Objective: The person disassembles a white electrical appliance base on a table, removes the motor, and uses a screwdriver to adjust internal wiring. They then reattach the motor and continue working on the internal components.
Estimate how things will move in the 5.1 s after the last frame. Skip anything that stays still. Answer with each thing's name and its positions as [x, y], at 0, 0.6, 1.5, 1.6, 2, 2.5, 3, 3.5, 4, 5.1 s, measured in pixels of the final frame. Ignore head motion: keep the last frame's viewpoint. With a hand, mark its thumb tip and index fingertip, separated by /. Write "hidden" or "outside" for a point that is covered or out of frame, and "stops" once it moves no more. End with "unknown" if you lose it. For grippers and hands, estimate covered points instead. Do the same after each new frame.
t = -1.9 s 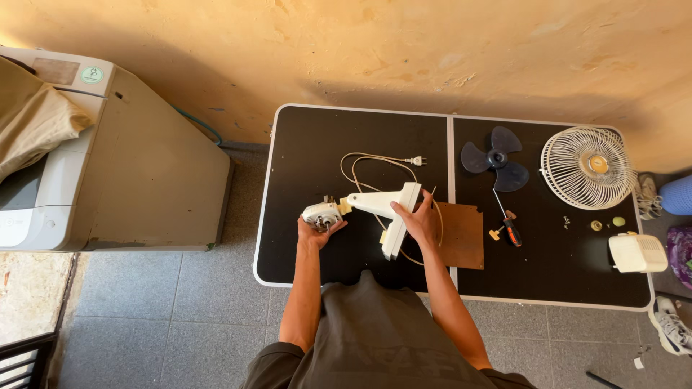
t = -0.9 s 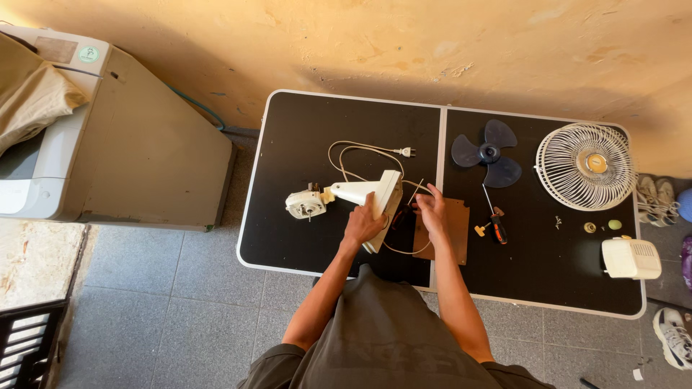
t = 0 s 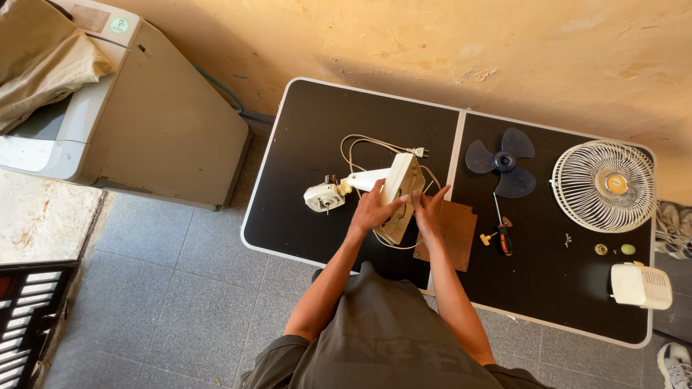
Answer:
white plastic fan base: [396, 192] [394, 199] [404, 186] [405, 185] [408, 181] [404, 191] [425, 182] [407, 179] [386, 194] [353, 203]
fan motor: [324, 196] [324, 196] [311, 196] [309, 194] [309, 191] [311, 197] [305, 195] [301, 193] [307, 190] [310, 189]
left hand: [407, 199]/[385, 181] [386, 195]/[382, 184] [351, 195]/[354, 179] [351, 196]/[354, 179] [350, 201]/[353, 182] [353, 196]/[356, 177] [341, 194]/[354, 174] [338, 188]/[338, 171] [323, 180]/[329, 162] [317, 175]/[308, 162]
right hand: [415, 192]/[451, 188] [405, 183]/[415, 178] [370, 193]/[359, 178] [372, 192]/[359, 180] [376, 194]/[360, 181] [371, 195]/[362, 179] [390, 187]/[372, 177] [375, 179]/[357, 163] [357, 177]/[345, 160] [342, 177]/[349, 152]

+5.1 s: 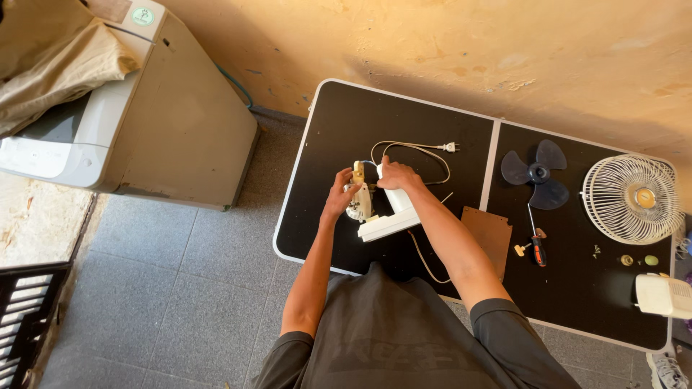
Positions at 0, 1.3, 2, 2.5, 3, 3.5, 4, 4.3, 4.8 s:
white plastic fan base: [394, 211] [409, 185] [399, 183] [402, 179] [407, 179] [415, 185] [427, 196] stops
orange and black screwdriver: [536, 242] [536, 242] [536, 242] [536, 242] [534, 236] [536, 241] [511, 228] [469, 239] [463, 246]
white power cord with plug: [411, 147] [455, 178] [490, 161] [467, 176] [513, 177] stops
left hand: [360, 183]/[348, 168] [386, 186]/[383, 178] [370, 178]/[368, 168] [376, 173]/[376, 170] [381, 172]/[378, 178] [390, 184]/[386, 198] [408, 207]/[403, 212] [414, 214]/[413, 214] [410, 215]/[416, 215]
right hand: [384, 185]/[389, 158] [439, 239]/[437, 228] [486, 180]/[482, 182] [443, 211]/[441, 205] [532, 245]/[540, 234] [538, 251]/[550, 249] [532, 239]/[529, 234] [487, 249]/[487, 245] [475, 252]/[478, 246]

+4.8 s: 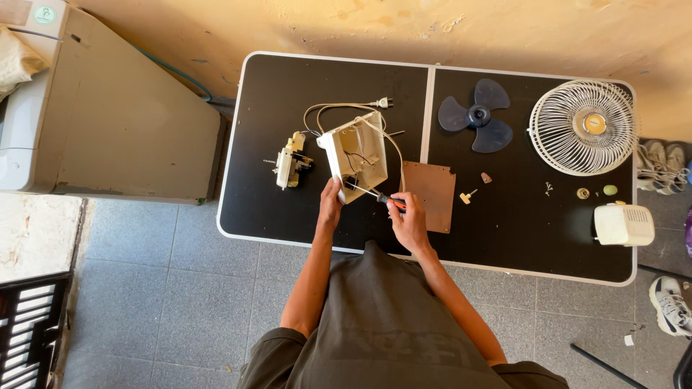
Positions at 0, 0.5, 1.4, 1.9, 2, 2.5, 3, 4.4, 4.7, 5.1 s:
white plastic fan base: [355, 156] [355, 154] [355, 152] [337, 161] [327, 164] [328, 167] [327, 164] [350, 149] stops
orange and black screwdriver: [384, 199] [384, 196] [388, 194] [506, 200] [504, 200] [476, 197] stops
orange and black screwdriver: [393, 134] [393, 134] [393, 134] [393, 134] [393, 134] [393, 134] [358, 158] [367, 194] [369, 192] [374, 192]
left hand: [336, 177]/[346, 176] [336, 177]/[346, 173] [338, 177]/[346, 172] [324, 200]/[323, 179] [316, 201]/[317, 180] [313, 203]/[314, 184] [307, 200]/[309, 183] [336, 185]/[334, 167] stops
right hand: [389, 202]/[393, 196] [389, 201]/[393, 195] [397, 198]/[400, 191] [505, 202]/[513, 206] [499, 202]/[511, 209] [382, 165]/[382, 158] [344, 160]/[360, 151] [376, 193]/[382, 181] stops

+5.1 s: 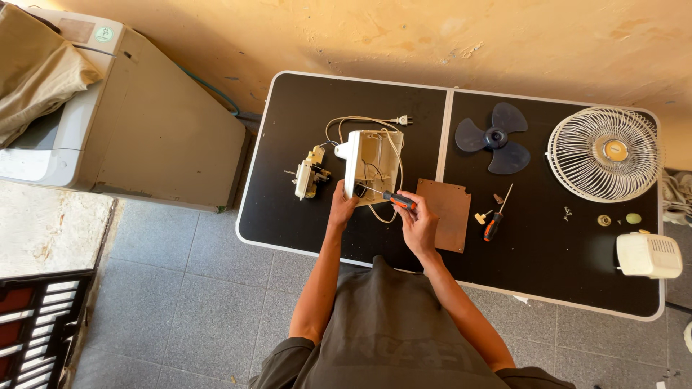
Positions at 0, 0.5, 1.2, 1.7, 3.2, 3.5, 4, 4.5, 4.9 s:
left hand: [357, 199]/[355, 183] [356, 198]/[355, 182] [359, 199]/[356, 182] [357, 199]/[353, 184] [367, 196]/[355, 181] [364, 193]/[352, 183] [356, 187]/[350, 180] [349, 188]/[343, 175] [350, 190]/[341, 176]
right hand: [396, 205]/[402, 193] [399, 205]/[403, 194] [399, 204]/[405, 193] [394, 200]/[400, 196] [394, 196]/[401, 183] [389, 197]/[394, 186] [377, 200]/[394, 184] [385, 199]/[396, 188] [383, 196]/[395, 199]

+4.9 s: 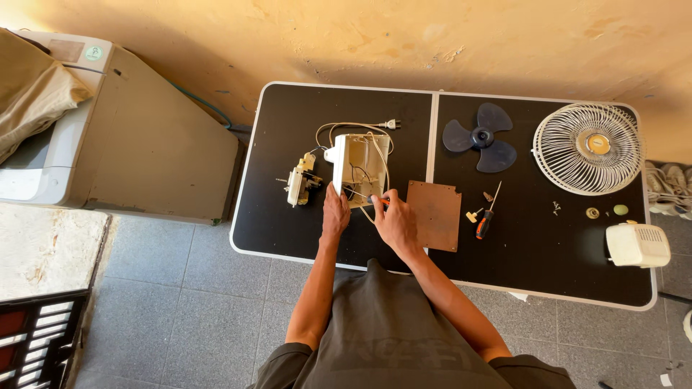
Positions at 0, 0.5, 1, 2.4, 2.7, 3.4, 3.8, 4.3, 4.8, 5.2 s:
right hand: [374, 198]/[386, 200] [375, 207]/[383, 198] [379, 201]/[383, 199] [376, 209]/[391, 184] [380, 195]/[392, 182] [383, 204]/[387, 192] stops

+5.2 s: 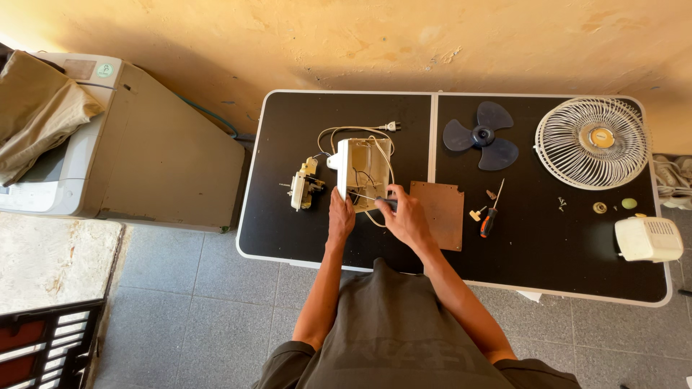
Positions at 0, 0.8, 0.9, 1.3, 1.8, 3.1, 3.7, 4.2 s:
orange and black screwdriver: [383, 202] [390, 208] [385, 204] [361, 188] [360, 188] [458, 193] [394, 220] [394, 220]
right hand: [378, 203]/[387, 190] [382, 211]/[391, 203] [374, 204]/[383, 204] [355, 191]/[358, 184] [359, 191]/[362, 186] [461, 200]/[465, 187] [392, 221]/[393, 218] [391, 220]/[392, 217]

